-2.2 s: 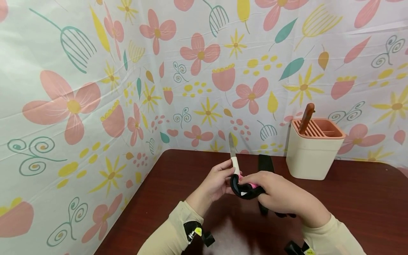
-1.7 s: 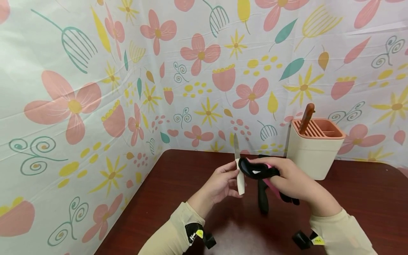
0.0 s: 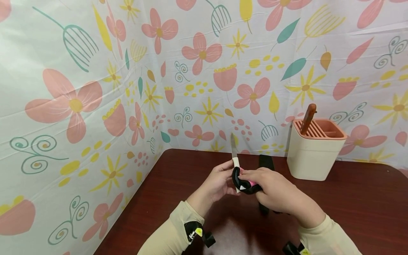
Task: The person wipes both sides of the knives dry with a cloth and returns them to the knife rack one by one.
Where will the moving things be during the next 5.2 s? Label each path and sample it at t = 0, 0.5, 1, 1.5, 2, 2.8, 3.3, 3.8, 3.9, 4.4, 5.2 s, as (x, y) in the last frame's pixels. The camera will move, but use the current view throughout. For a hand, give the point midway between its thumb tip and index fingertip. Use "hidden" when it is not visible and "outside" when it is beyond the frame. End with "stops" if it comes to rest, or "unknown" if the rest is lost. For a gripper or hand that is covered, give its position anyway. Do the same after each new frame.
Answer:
small white-handled knife: (236, 161) (234, 161) (233, 160) (233, 159) (233, 159) (234, 158) (236, 158) (232, 156) (232, 155) (243, 142) (278, 110)
pink cloth with black trim: (253, 186) (253, 191) (259, 191) (294, 187) (334, 207) (341, 221) (340, 220) (347, 224) stops
left hand: (247, 164) (242, 163) (240, 162) (242, 164) (244, 165) (242, 167) (239, 165) (234, 159) (233, 157) (242, 138) (280, 95)
right hand: (255, 181) (257, 190) (259, 188) (291, 183) (333, 201) (326, 217) (332, 206) (341, 167) (343, 161) (339, 143) (338, 142)

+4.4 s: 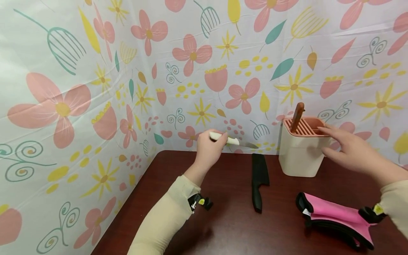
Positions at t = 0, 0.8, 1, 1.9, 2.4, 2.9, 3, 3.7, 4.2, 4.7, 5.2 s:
small white-handled knife: (235, 142) (267, 109) (280, 105) (296, 111) (301, 99) (304, 116) (304, 117) (306, 117) (308, 115) (310, 115) (311, 116)
left hand: (233, 138) (269, 95) (282, 91) (302, 97) (309, 99) (316, 118) (316, 119) (319, 120) (321, 114) (324, 111) (320, 112)

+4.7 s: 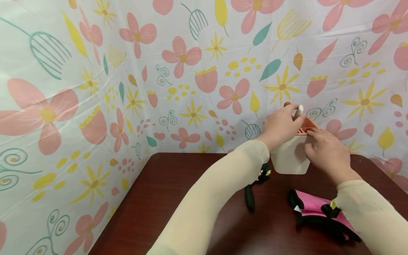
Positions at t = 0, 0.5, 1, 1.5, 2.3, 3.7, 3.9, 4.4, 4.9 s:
small white-handled knife: (298, 114) (299, 115) (292, 132) (292, 132) (292, 132) (292, 132) (292, 132) (294, 127) (291, 124)
left hand: (310, 110) (306, 111) (264, 134) (249, 176) (255, 189) stops
right hand: (314, 136) (313, 137) (309, 161) (311, 205) (312, 209) (305, 155) (302, 141) (305, 122) (298, 111)

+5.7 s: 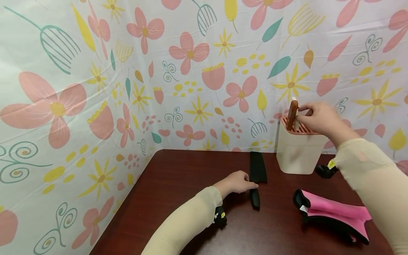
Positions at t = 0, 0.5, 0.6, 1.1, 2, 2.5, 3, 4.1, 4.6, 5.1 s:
large black knife: (257, 178) (257, 178) (257, 178) (257, 178) (255, 177) (253, 176) (252, 175) (249, 171) (247, 175) (250, 176)
pink cloth with black trim: (332, 215) (332, 215) (332, 215) (332, 215) (321, 210) (319, 208) (326, 199) (270, 137) (253, 138) (254, 144)
left hand: (259, 188) (259, 188) (259, 188) (261, 186) (259, 185) (256, 182) (257, 177) (256, 176) (254, 179) (255, 180)
right hand: (302, 113) (301, 116) (303, 117) (315, 165) (329, 213) (328, 208) (326, 195) (272, 131) (259, 136) (262, 143)

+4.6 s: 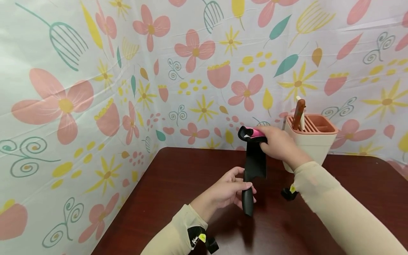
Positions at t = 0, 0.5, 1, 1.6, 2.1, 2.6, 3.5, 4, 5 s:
large black knife: (252, 174) (255, 176) (251, 174) (248, 174) (248, 173) (248, 174) (259, 183) (254, 181) (249, 177)
pink cloth with black trim: (259, 137) (260, 144) (257, 157) (254, 166) (257, 171) (270, 170) (267, 153) (259, 162) (260, 174)
left hand: (259, 179) (261, 180) (258, 179) (257, 173) (257, 175) (256, 179) (266, 190) (263, 186) (259, 182)
right hand: (265, 135) (267, 143) (264, 156) (260, 168) (259, 173) (272, 164) (273, 154) (267, 163) (261, 177)

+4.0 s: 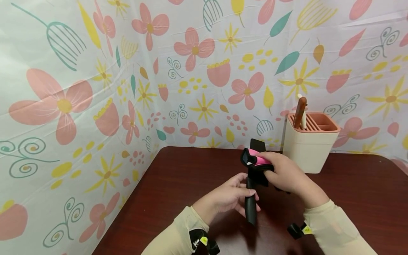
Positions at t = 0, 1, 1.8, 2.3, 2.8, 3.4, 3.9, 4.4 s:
large black knife: (255, 181) (250, 176) (262, 183) (261, 184) (256, 182) (250, 178) (247, 174) (247, 170)
pink cloth with black trim: (260, 161) (260, 173) (283, 150) (274, 155) (265, 162) (260, 169) (254, 170) (249, 170)
left hand: (263, 185) (260, 181) (269, 190) (269, 192) (266, 186) (260, 179) (256, 176) (254, 175)
right hand: (268, 162) (262, 176) (289, 147) (279, 155) (271, 163) (265, 169) (259, 169) (255, 171)

